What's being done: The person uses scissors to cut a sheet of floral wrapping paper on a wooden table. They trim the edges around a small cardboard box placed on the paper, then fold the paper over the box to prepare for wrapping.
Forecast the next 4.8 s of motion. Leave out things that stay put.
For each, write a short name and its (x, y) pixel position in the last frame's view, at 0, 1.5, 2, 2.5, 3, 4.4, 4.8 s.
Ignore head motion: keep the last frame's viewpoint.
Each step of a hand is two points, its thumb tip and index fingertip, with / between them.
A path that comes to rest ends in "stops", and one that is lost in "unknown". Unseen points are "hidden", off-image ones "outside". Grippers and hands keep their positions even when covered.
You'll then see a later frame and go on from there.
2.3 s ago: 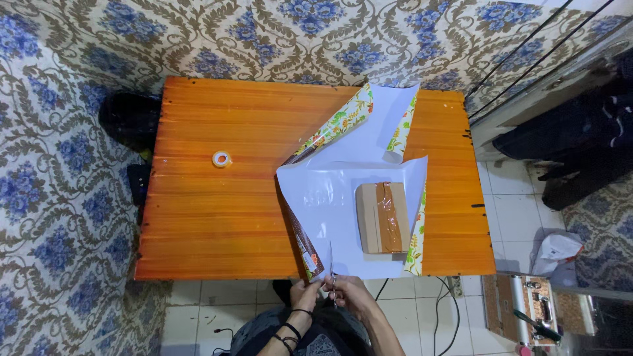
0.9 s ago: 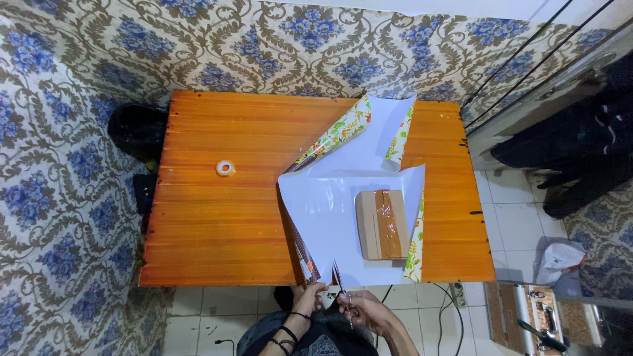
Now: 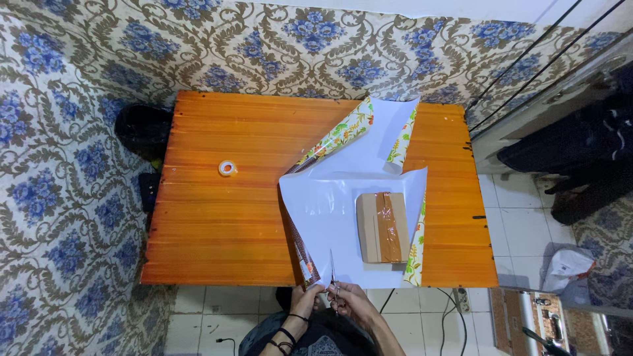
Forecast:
silver scissors: (332, 280) (329, 279) (327, 277) (327, 273) (328, 269) (328, 258) (329, 254)
right hand: (331, 286)/(329, 293) (325, 283)/(324, 292) (323, 279)/(322, 288) (323, 275)/(321, 282) (323, 270)/(320, 279) (323, 263)/(320, 269) (324, 260)/(321, 268)

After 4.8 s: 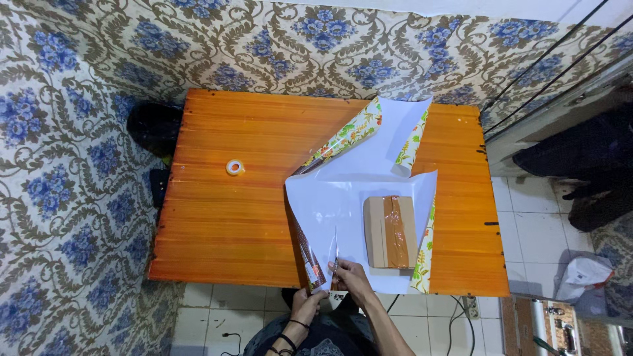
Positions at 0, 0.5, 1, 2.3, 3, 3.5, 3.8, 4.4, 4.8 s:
silver scissors: (336, 257) (336, 256) (336, 252) (337, 245) (337, 243) (336, 239) (336, 236) (337, 233) (336, 230)
right hand: (331, 263)/(328, 271) (331, 262)/(329, 267) (331, 259)/(329, 265) (332, 250)/(333, 260) (331, 248)/(332, 257) (330, 245)/(330, 252) (329, 241)/(331, 250) (330, 239)/(331, 246) (330, 236)/(331, 243)

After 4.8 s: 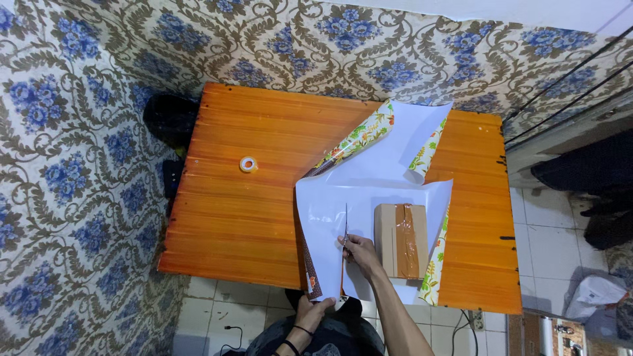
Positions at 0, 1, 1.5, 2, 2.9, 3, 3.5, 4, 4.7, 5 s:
silver scissors: (346, 232) (346, 227) (347, 221) (346, 216) (347, 206) (347, 206) (346, 206) (347, 207) (352, 228) (373, 244)
large floral wrapping paper sheet: (358, 175) (357, 175) (358, 172) (357, 172) (354, 168) (354, 168) (354, 167) (354, 167) (354, 166) (355, 159)
right hand: (339, 238)/(340, 245) (338, 232)/(341, 241) (339, 226)/(340, 235) (339, 221)/(339, 229) (339, 212)/(339, 217) (339, 210)/(339, 218) (339, 210)/(339, 215) (339, 212)/(339, 214) (344, 232)/(343, 241) (366, 252)/(365, 256)

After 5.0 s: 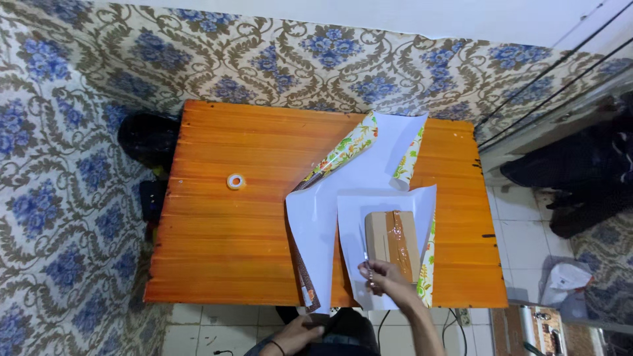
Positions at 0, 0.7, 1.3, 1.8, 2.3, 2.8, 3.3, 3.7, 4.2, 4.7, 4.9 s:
silver scissors: (366, 261) (377, 204) (371, 187) (364, 188) (362, 188) (362, 189) (363, 189) (377, 175) (467, 217) (428, 244) (381, 239)
left hand: (325, 325)/(317, 322) (366, 239)/(351, 229) (378, 224)/(352, 217) (380, 223)/(350, 220) unknown
right hand: (360, 269)/(359, 273) (382, 215)/(390, 217) (379, 190)/(382, 193) (376, 190)/(377, 193) (374, 191)/(369, 195) (376, 193)/(369, 195) (377, 192)/(371, 195) (388, 185)/(387, 187) (460, 230)/(465, 227) (426, 250)/(422, 242) (383, 260)/(381, 246)

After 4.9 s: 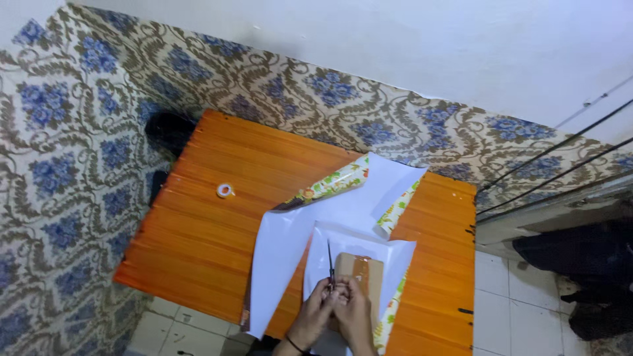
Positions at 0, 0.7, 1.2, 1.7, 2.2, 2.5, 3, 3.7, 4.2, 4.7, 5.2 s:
silver scissors: (332, 274) (257, 264) (209, 245) (208, 243) (204, 244) stops
large floral wrapping paper sheet: (324, 211) (324, 211) (324, 211) (324, 211) (324, 211) (324, 211) (324, 211) (324, 211) (323, 202) (310, 185) (308, 159)
left hand: (336, 293)/(337, 281) (252, 276)/(253, 281) (208, 250)/(207, 257) (200, 256)/(204, 249) (198, 253)/(200, 248) (196, 253)/(198, 248) (193, 252)/(194, 247) (224, 269)/(220, 262) (252, 270)/(249, 265) (238, 223)/(244, 222) (241, 185)/(248, 178)
right hand: (330, 296)/(333, 282) (250, 282)/(261, 273) (212, 262)/(218, 248) (208, 259)/(207, 258) (212, 265)/(213, 260) (216, 270)/(218, 265) (224, 275)/(227, 271) (256, 291)/(273, 282) (273, 284)/(280, 276) (356, 255)/(362, 248) (360, 228)/(373, 223)

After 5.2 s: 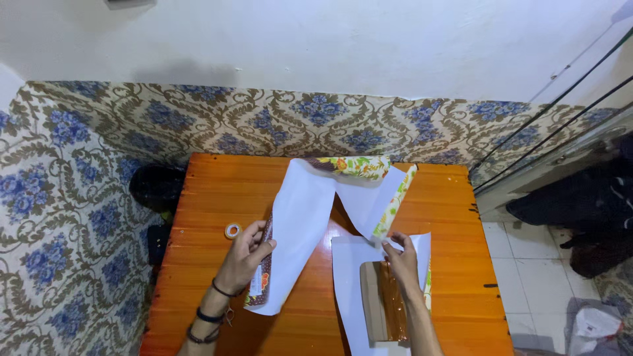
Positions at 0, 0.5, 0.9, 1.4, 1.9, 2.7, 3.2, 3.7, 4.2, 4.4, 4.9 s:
large floral wrapping paper sheet: (324, 193) (339, 176) (346, 170) (345, 181) stops
small floral wrapping paper piece: (384, 296) (384, 296) (384, 296) (384, 296) (387, 298) (338, 288) (331, 293) (330, 292) (322, 291) stops
small taped cardboard box: (386, 302) (386, 302) (386, 302) (386, 302) (392, 301) (338, 290) (325, 294) stops
left hand: (275, 242)/(277, 231) (267, 182)/(266, 171) (277, 176)/(289, 166) (292, 220)/(298, 199) (346, 314)/(331, 298) (297, 296)/(295, 285) (304, 303)/(299, 286) (315, 303)/(311, 287) (322, 302)/(312, 277) stops
right hand: (385, 242)/(393, 233) (371, 237)/(381, 227) (361, 238)/(367, 230) (377, 275)/(378, 266) (401, 318)/(416, 308) (332, 320)/(341, 292) (362, 310)/(382, 287) (362, 304)/(362, 288) (329, 310)/(338, 291) (332, 311)/(335, 289) (327, 316)/(335, 291)

